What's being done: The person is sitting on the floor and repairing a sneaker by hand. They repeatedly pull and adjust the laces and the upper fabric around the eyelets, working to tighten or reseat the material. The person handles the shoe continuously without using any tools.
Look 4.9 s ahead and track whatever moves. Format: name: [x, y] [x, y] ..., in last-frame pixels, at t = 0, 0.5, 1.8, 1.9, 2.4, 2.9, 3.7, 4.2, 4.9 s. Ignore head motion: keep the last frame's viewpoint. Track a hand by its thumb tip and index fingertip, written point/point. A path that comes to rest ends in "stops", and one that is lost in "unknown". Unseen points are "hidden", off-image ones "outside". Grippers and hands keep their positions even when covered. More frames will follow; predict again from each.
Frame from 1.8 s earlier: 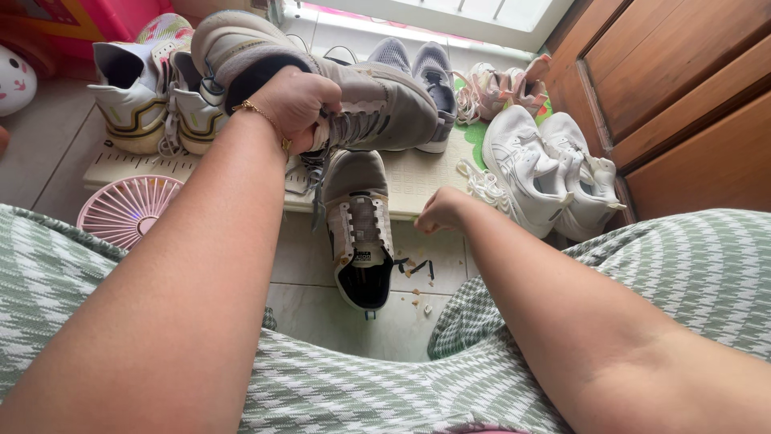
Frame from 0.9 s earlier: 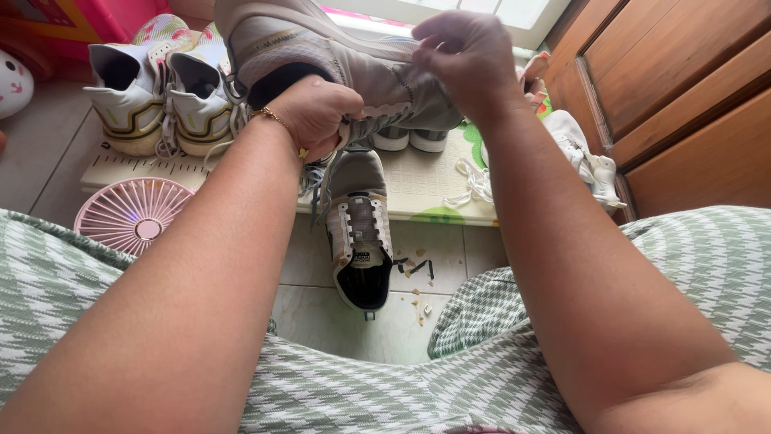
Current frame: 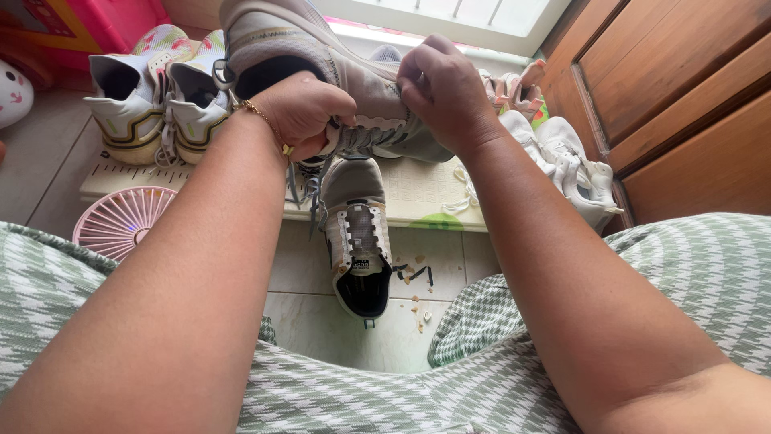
grey sneaker with grey laces: [347, 87] [338, 101] [329, 125] [331, 125] [339, 108] [346, 107] [344, 110] [347, 103] [360, 109]
left hand: [349, 112]/[345, 121] [328, 113]/[333, 123] [310, 129]/[309, 135] [312, 128]/[311, 137] [338, 102]/[337, 110] [343, 107]/[340, 116] [345, 115]/[339, 122] [352, 111]/[342, 118] [357, 121]/[338, 111]
right hand: [401, 83]/[405, 80] [391, 92]/[393, 87] [396, 94]/[399, 93] [409, 105]/[412, 108] [420, 215]/[423, 214] [382, 102]/[384, 86] [376, 98]/[373, 91] [379, 86]/[384, 83] [379, 97]/[382, 87]

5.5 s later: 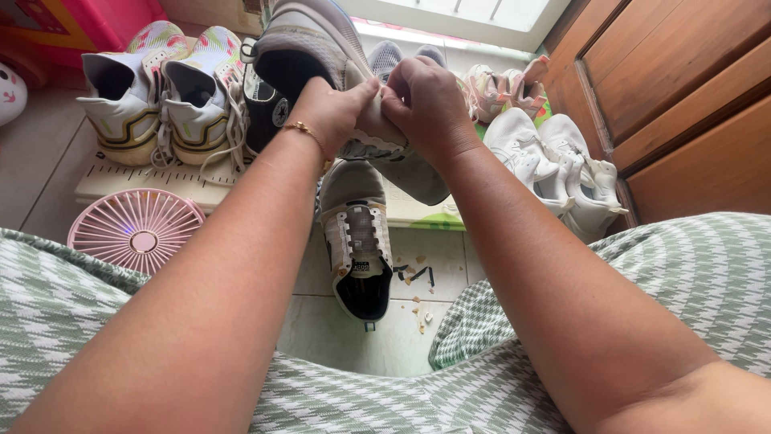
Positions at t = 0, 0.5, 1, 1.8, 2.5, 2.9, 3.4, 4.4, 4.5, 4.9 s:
grey sneaker with grey laces: [372, 111] [369, 102] [375, 79] [378, 83] [383, 85] [386, 86] [341, 84] [378, 77] [379, 71] [372, 62]
left hand: [378, 88]/[367, 98] [365, 94]/[358, 95] [380, 76]/[374, 87] [374, 73]/[370, 90] [380, 69]/[375, 88] [385, 79]/[383, 94] [330, 60]/[324, 73] [375, 67]/[362, 80] [379, 69]/[366, 82] [365, 50]/[363, 65]
right hand: [389, 90]/[400, 89] [377, 93]/[381, 88] [393, 74]/[402, 76] [388, 67]/[399, 64] [405, 58]/[411, 60] [426, 56]/[432, 60] [451, 172]/[449, 166] [399, 71]/[401, 71] [403, 68]/[408, 71] [461, 75]/[466, 87]

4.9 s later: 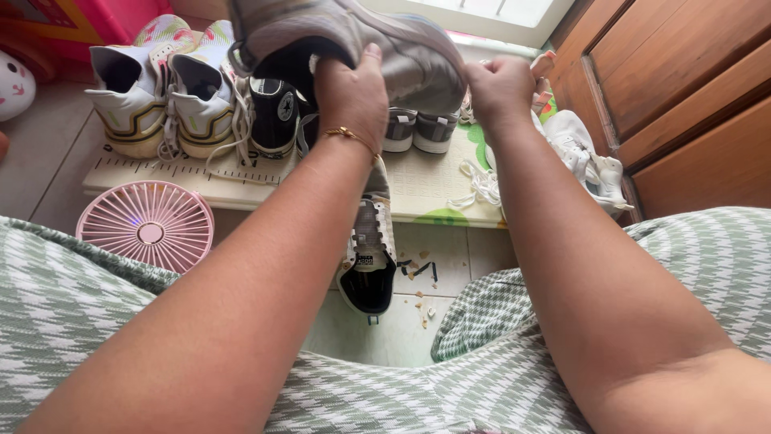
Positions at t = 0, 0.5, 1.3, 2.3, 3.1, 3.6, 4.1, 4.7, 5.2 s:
grey sneaker with grey laces: [379, 54] [341, 60] [388, 98] [386, 116] [377, 98] [379, 96] [378, 103] [384, 107] [386, 108]
left hand: [374, 42]/[371, 58] [326, 36]/[314, 45] [378, 62]/[380, 69] [346, 54]/[377, 58] [337, 75]/[344, 58] [342, 63]/[355, 44] [332, 58]/[345, 50] [366, 63]/[402, 70] [366, 73]/[374, 84]
right hand: [469, 69]/[473, 82] [426, 238]/[418, 227] [390, 46]/[389, 37] [465, 90]/[466, 82] [469, 114]/[469, 113] [403, 73]/[394, 59] [387, 83]/[382, 65] [375, 57]/[374, 49] [378, 53]/[377, 65]

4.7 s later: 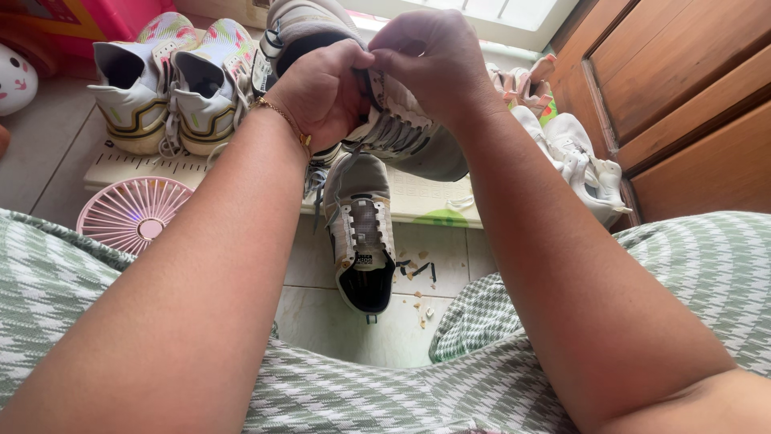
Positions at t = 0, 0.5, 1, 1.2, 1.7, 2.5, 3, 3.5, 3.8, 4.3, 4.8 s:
left hand: [367, 62]/[403, 69] [368, 72]/[375, 83] [373, 55]/[396, 73] [370, 58]/[395, 77] [379, 62]/[402, 80] [382, 70]/[401, 84] [372, 72]/[394, 79] [371, 76]/[386, 86] [372, 71]/[393, 82] stops
right hand: [376, 55]/[376, 48] [379, 52]/[378, 64] [383, 44]/[383, 44] [382, 55]/[376, 53] [390, 47]/[388, 51] [394, 54]/[389, 56] [389, 46]/[386, 54] [434, 17]/[431, 34] [383, 41]/[381, 45] [390, 41]/[389, 50] [413, 29]/[411, 51]

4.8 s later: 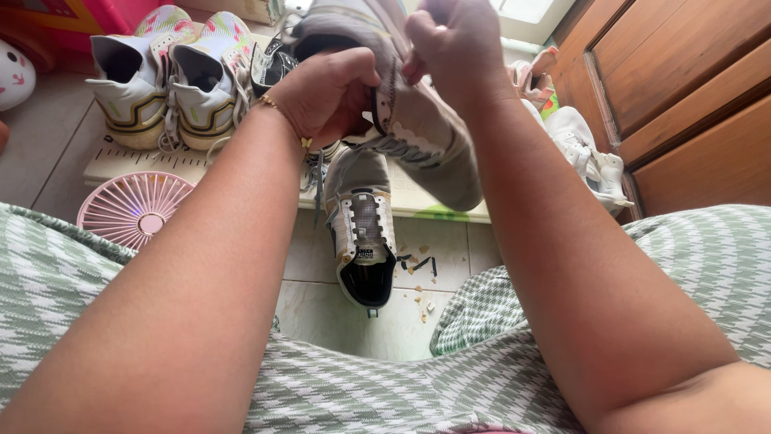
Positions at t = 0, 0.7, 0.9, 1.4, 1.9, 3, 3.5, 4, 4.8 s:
grey sneaker with grey laces: [395, 102] [393, 99] [387, 100] [387, 96] [383, 96] [344, 81] [343, 93] [355, 96] [386, 83]
left hand: [375, 69]/[398, 77] [381, 65]/[398, 77] [378, 63]/[392, 73] [387, 69]/[397, 83] [386, 68]/[401, 73] [319, 34]/[320, 43] [300, 65]/[301, 67] [338, 87]/[347, 77] [404, 82]/[415, 85]
right hand: [416, 24]/[414, 46] [389, 30]/[381, 35] [387, 31]/[378, 31] [404, 27]/[400, 40] [394, 40]/[391, 35] [430, 113]/[431, 118] [425, 245]/[426, 246] [424, 224]/[433, 222] [387, 57]/[386, 46]

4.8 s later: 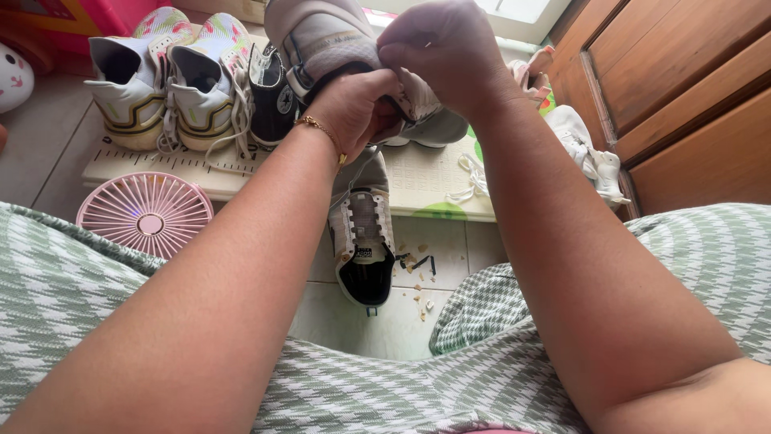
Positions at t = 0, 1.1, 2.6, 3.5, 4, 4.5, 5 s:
grey sneaker with grey laces: [383, 78] [392, 95] [394, 94] [388, 107] [399, 100] [395, 92] [391, 95]
left hand: [401, 77]/[412, 80] [386, 72]/[403, 84] [399, 62]/[405, 82] [364, 39]/[367, 47] [385, 38]/[379, 42] [371, 26]/[373, 31] [365, 28]/[368, 37]
right hand: [384, 52]/[382, 41] [397, 49]/[391, 51] [403, 48]/[400, 46] [389, 44]/[386, 40] [398, 43]/[401, 38] [399, 32]/[395, 33] [411, 24]/[407, 38]

